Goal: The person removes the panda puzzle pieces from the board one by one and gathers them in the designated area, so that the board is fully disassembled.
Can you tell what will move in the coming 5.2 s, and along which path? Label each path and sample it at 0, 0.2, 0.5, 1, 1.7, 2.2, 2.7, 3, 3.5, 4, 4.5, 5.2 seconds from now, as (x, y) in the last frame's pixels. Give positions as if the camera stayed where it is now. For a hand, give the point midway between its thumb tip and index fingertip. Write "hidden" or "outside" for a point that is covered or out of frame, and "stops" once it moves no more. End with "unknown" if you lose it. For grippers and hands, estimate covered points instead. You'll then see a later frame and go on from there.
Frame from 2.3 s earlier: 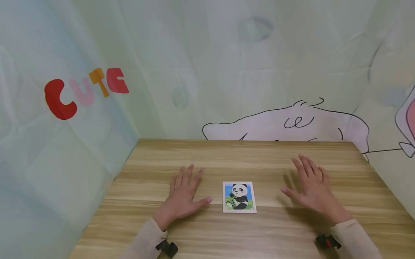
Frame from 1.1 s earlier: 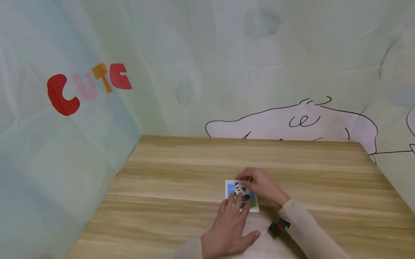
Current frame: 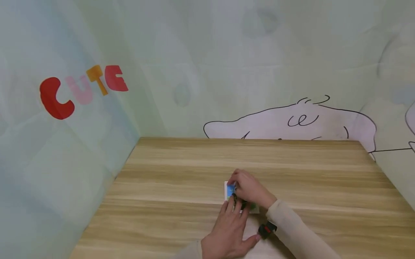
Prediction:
blue sky corner puzzle piece: (231, 189) (230, 189) (230, 189) (229, 188) (243, 179) (268, 184) stops
right hand: (225, 185) (225, 185) (225, 186) (224, 182) (234, 175) (259, 181) (258, 181) (257, 176) (233, 184) stops

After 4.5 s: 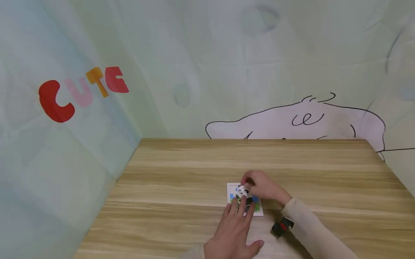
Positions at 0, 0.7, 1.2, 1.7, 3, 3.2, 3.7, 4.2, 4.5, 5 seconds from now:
panda forehead puzzle piece: (242, 189) (243, 188) (243, 188) (254, 175) (288, 185) stops
right hand: (236, 184) (237, 184) (234, 185) (245, 172) (275, 181) (272, 176) (246, 182) stops

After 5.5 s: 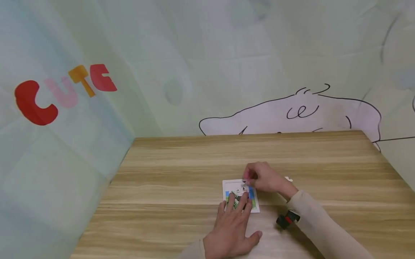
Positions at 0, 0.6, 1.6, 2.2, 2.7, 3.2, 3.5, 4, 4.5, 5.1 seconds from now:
panda ear and sky corner puzzle piece: (247, 184) (284, 176) (302, 179) stops
left hand: (248, 214) (248, 214) (248, 213) (244, 215) (246, 221) (246, 222) (246, 221) (246, 221) (242, 220) (238, 220)
right hand: (238, 180) (272, 171) (291, 174) (260, 167) (224, 187) (222, 188) (222, 188) (221, 192) stops

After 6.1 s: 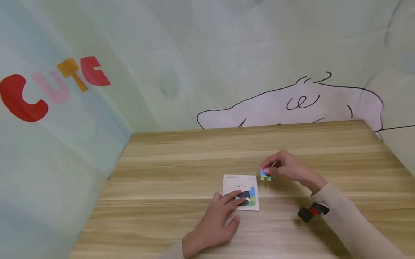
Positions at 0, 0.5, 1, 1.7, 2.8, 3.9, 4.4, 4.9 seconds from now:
sky, grass and panda paw puzzle piece: (267, 176) (287, 186) (277, 189) hidden hidden (273, 190) stops
black and white panda chest puzzle piece: (241, 189) (241, 189) (241, 189) (241, 189) (240, 188) (291, 189) stops
right hand: (253, 171) (274, 181) (265, 184) (244, 180) (230, 179) (276, 177) (280, 182) (265, 182)

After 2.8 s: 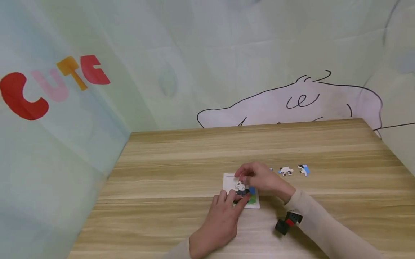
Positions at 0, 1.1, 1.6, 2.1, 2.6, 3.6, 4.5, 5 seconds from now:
black and white panda chest puzzle piece: (241, 186) (292, 187) (290, 186) (292, 185) stops
panda shoulder and sky puzzle piece: (251, 191) (251, 191) (251, 191) (251, 191) (251, 190) (250, 191) (302, 178) (313, 185)
right hand: (230, 178) (277, 175) (280, 181) (265, 180) (241, 184) (243, 184) (291, 168) (301, 177)

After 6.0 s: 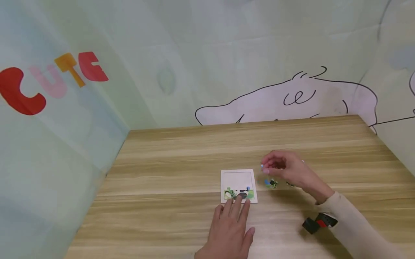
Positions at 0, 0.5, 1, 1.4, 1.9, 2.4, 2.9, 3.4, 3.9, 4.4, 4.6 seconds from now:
panda foot and grass corner puzzle piece: (228, 194) (228, 194) (228, 194) (229, 184) (273, 185) (279, 201) (274, 202) stops
black panda leg puzzle piece: (239, 194) (239, 194) (239, 194) (239, 194) (239, 194) (239, 194) (239, 194) (240, 193) (240, 193) (242, 186) (259, 186)
left hand: (243, 211) (247, 215) (245, 213) (239, 205) (233, 200) stops
right hand: (254, 167) (220, 178) (216, 183) (221, 174) (260, 173) (266, 190) (257, 191) (231, 181) (230, 180) (235, 176) (251, 175)

